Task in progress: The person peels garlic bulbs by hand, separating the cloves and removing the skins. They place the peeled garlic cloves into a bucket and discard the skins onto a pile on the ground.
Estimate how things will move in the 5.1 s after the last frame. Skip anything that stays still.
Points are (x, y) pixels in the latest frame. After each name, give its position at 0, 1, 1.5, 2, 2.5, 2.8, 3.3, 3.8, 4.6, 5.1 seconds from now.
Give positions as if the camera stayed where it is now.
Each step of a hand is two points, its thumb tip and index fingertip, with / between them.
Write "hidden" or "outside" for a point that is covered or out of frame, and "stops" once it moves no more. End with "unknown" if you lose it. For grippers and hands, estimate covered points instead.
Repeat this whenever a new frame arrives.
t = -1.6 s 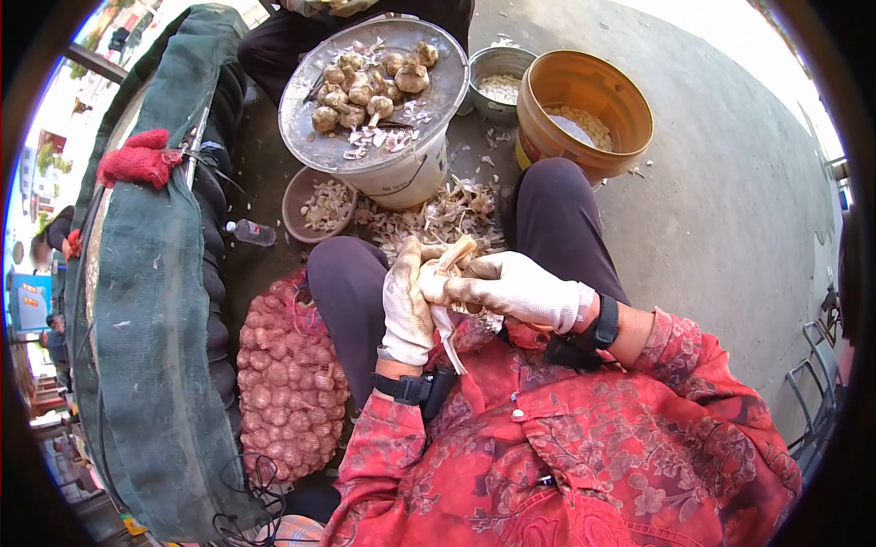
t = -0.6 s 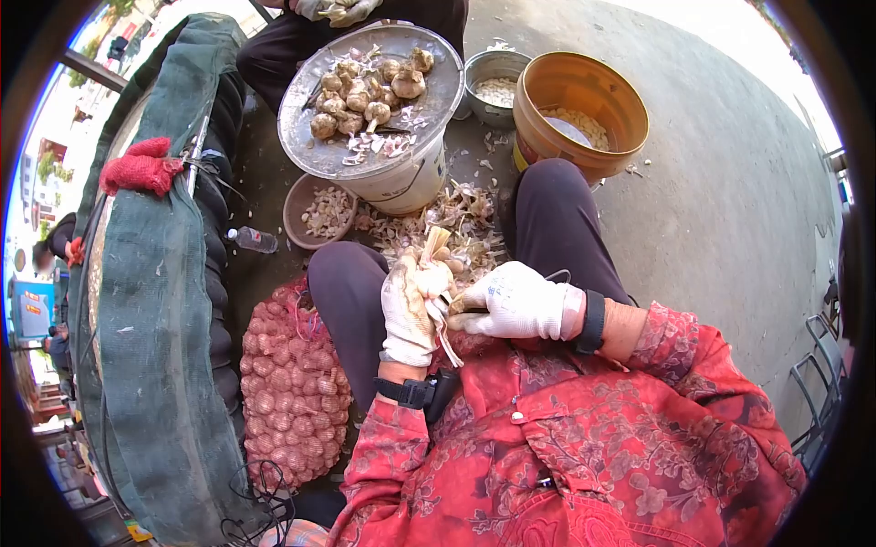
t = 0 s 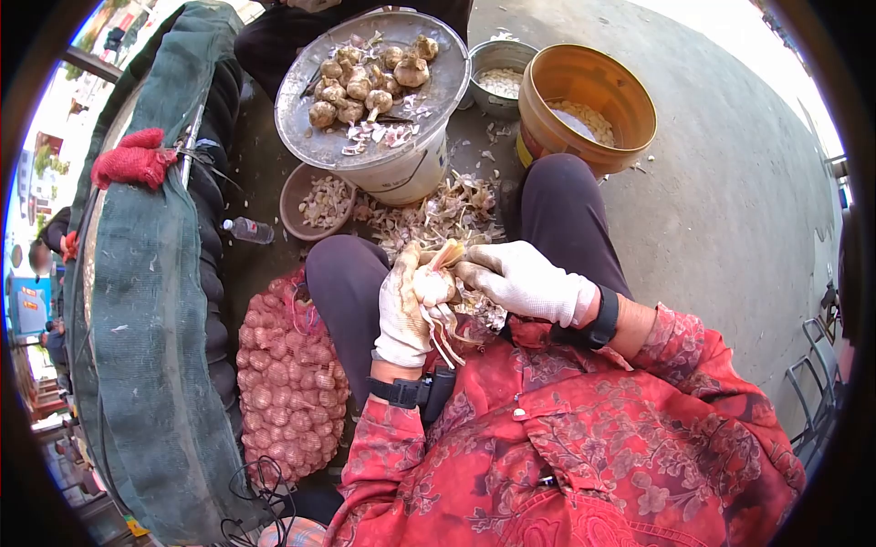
garlic bulb with stem: (433, 284) (440, 281) (432, 279) (430, 281) (378, 267) (404, 280) (431, 290) (445, 293) (435, 277) (419, 275)
left hand: (411, 248)/(438, 247) (425, 256)/(453, 260) (431, 262)/(445, 265) (402, 253)/(442, 255) (346, 237)/(392, 236) (364, 246)/(408, 245) (396, 257)/(428, 254) (426, 257)/(446, 262) (422, 259)/(439, 254) (390, 247)/(429, 244)
right hand: (462, 272)/(471, 274) (446, 281)/(440, 290) (439, 299)/(443, 290) (450, 334)/(465, 320) (462, 319)/(465, 305) (460, 289)/(473, 284) (460, 288)/(467, 293) (456, 300)/(456, 315) (439, 275)/(445, 298) (449, 326)/(459, 309)

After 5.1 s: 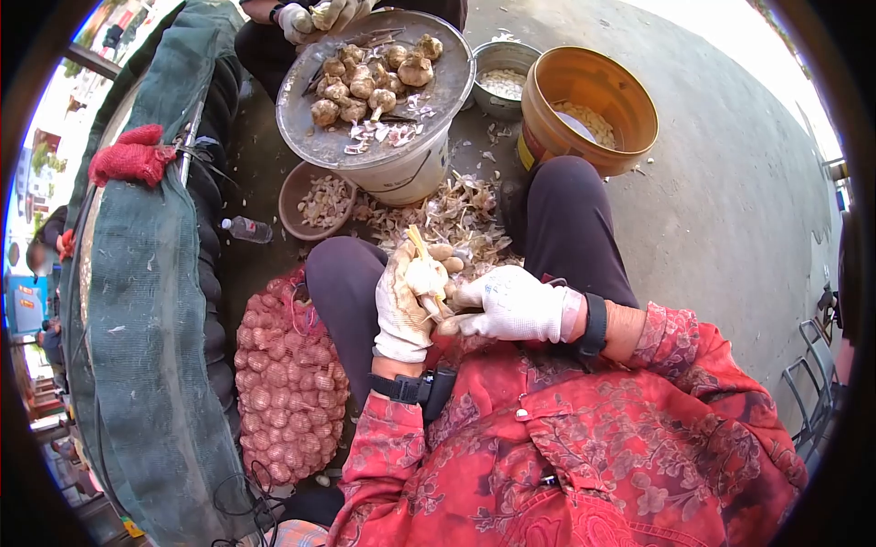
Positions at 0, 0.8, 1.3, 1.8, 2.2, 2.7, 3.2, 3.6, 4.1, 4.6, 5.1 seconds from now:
garlic bulb with stem: (426, 276) (430, 290) (435, 292) (423, 285) (415, 280) (424, 280) (427, 280) (410, 275) (421, 283) (424, 287) (399, 269)
left hand: (397, 248)/(435, 245) (433, 263)/(438, 269) (417, 262)/(433, 261) (398, 250)/(438, 258) (381, 247)/(425, 256) (386, 248)/(426, 251) (393, 248)/(433, 253) (383, 244)/(426, 247) (390, 247)/(431, 250) (398, 251)/(436, 255) (368, 241)/(414, 237)
right hand: (456, 328)/(465, 311) (456, 305)/(450, 275) (452, 305)/(446, 294) (450, 332)/(458, 321) (461, 288)/(471, 276) (451, 287)/(453, 288) (445, 314)/(447, 305) (461, 342)/(461, 326) (447, 279)/(448, 287) (442, 295)/(447, 304) (457, 320)/(468, 314)

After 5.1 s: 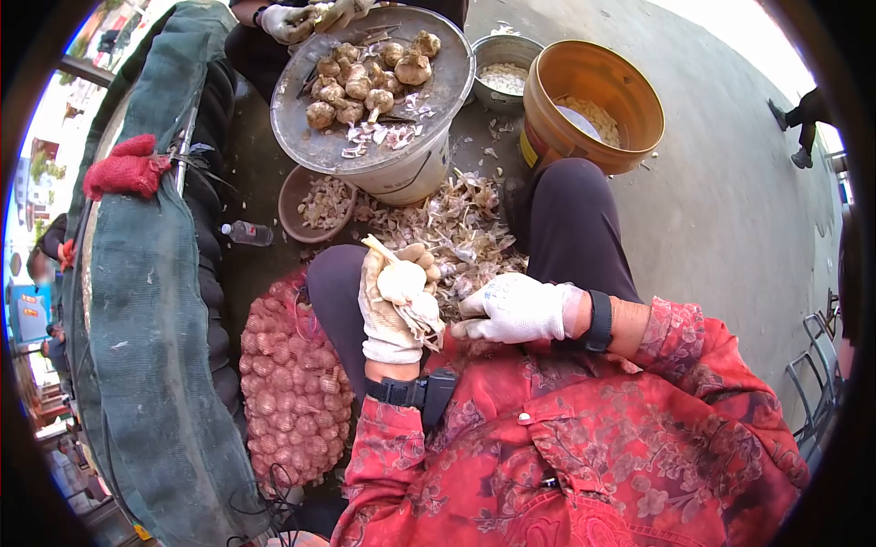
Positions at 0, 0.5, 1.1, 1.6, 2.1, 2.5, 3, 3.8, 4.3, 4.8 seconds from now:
garlic bulb with stem: (401, 282) (367, 237) (338, 170) (351, 150) (351, 149) (353, 149) (356, 150) (354, 153) (356, 165) (356, 143)
orange-handled scissors: hidden (508, 155) (420, 99) (418, 107) stops
left hand: (369, 254)/(416, 248) (335, 220)/(366, 198) (310, 153)/(326, 134) (325, 135)/(349, 132) (329, 138)/(351, 134) (333, 140)/(356, 136) (332, 142)/(356, 136) (334, 147)/(358, 139) (334, 149)/(359, 145) (334, 130)/(356, 131)
right hand: (461, 334)/(473, 325) (431, 182)/(424, 172) (396, 128)/(383, 123) (359, 144)/(362, 145) (359, 145)/(359, 132) (367, 144)/(364, 130) (358, 140)/(365, 134) (366, 133)/(365, 132) (362, 125)/(359, 136) (359, 129)/(369, 130)

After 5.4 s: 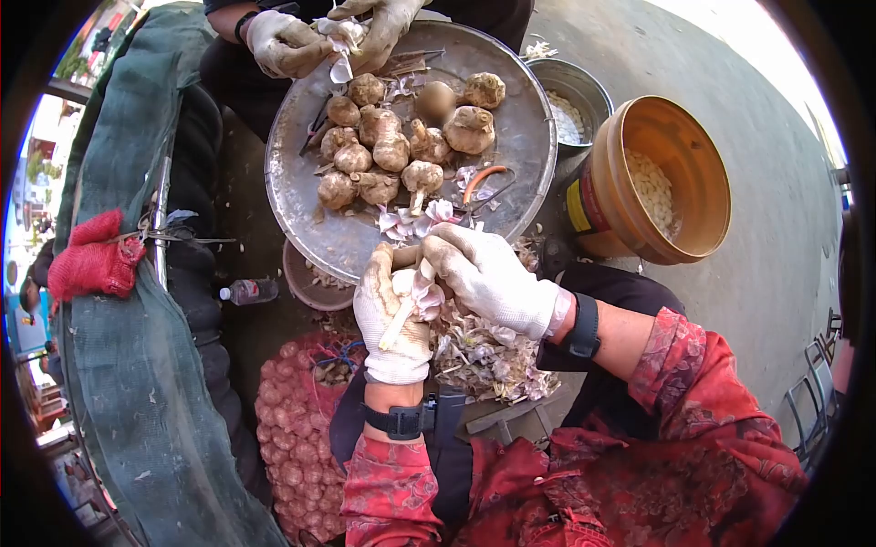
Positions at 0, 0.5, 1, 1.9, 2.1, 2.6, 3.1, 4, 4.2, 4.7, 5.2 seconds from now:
garlic bulb with stem: (411, 290) (416, 286) (422, 290) (429, 300) (428, 301) (425, 301) (436, 311) (419, 280) (412, 280) (413, 292) (410, 288)
left hand: (378, 248)/(409, 253) (365, 242)/(415, 246) (359, 243)/(418, 250) (381, 245)/(427, 252) (375, 241)/(427, 245) (376, 242)/(417, 242) (381, 241)/(439, 243) (363, 248)/(416, 235) (369, 258)/(413, 251) (364, 251)/(404, 255) (358, 250)/(395, 254)
right hand: (429, 248)/(426, 258) (423, 262)/(423, 256) (420, 298)/(403, 259) (432, 278)/(418, 259) (443, 258)/(425, 264) (433, 258)/(409, 258) (583, 182)/(557, 192) (451, 296)/(439, 272) (440, 318)/(433, 295) (433, 292)/(436, 279) (447, 280)/(428, 277)

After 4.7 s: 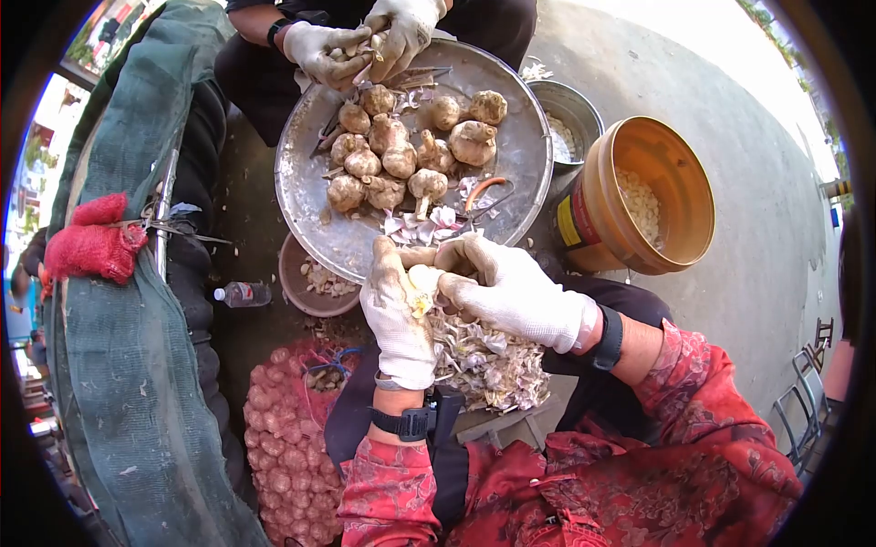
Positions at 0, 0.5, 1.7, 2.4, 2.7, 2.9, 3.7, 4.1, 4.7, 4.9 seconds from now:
garlic bulb with stem: (423, 284) (418, 283) (419, 289) (399, 293) (399, 288) (395, 291) (429, 285) (429, 290) stops
handful of peeled garlic cloves: hidden (446, 276) (453, 281) (446, 288) (452, 284) (456, 281) hidden hidden (455, 270) (470, 283)
left hand: (378, 244)/(415, 251) (371, 245)/(405, 251) (366, 251)/(400, 259) (347, 259)/(379, 265) (359, 257)/(393, 265) (351, 256)/(387, 263) (379, 243)/(413, 251) (378, 248)/(407, 253) (378, 244)/(418, 252) (381, 241)/(417, 239)
right hand: (444, 283)/(445, 274) (454, 275)/(436, 273) (432, 295)/(434, 280) (431, 307)/(416, 274) (430, 311)/(418, 283) (438, 290)/(426, 284) (435, 292)/(436, 263) (437, 298)/(420, 259) (456, 237)/(446, 271) (448, 246)/(442, 272)

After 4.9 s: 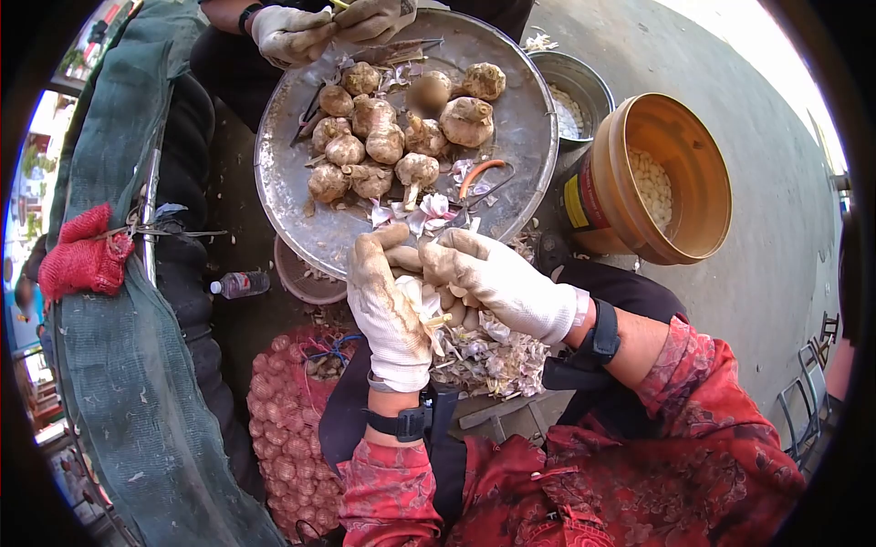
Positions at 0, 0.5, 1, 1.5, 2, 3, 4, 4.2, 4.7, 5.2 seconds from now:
garlic bulb with stem: (416, 301) (419, 298) (413, 304) (415, 306) (430, 318) (426, 318) (440, 316) (447, 318) (426, 317) (423, 312)
handful of peeled garlic cloves: (458, 290) (458, 294) (457, 298) (440, 274) (441, 279) hidden (693, 181) hidden hidden hidden
left hand: (358, 244)/(402, 236) (340, 249)/(397, 222) (333, 244)/(397, 219) (357, 236)/(407, 222) (390, 238)/(411, 219) (390, 237)/(403, 215) (386, 242)/(395, 217) (396, 246)/(405, 220) (388, 248)/(400, 228) (374, 242)/(390, 216)
right hand: (433, 250)/(428, 276) (418, 299)/(405, 254) (429, 271)/(407, 275) (422, 289)/(410, 270) (418, 304)/(412, 267) (424, 275)/(403, 254) (715, 153)/(714, 144) (584, 214)/(571, 221) (425, 316)/(434, 297) (432, 283)/(434, 287)

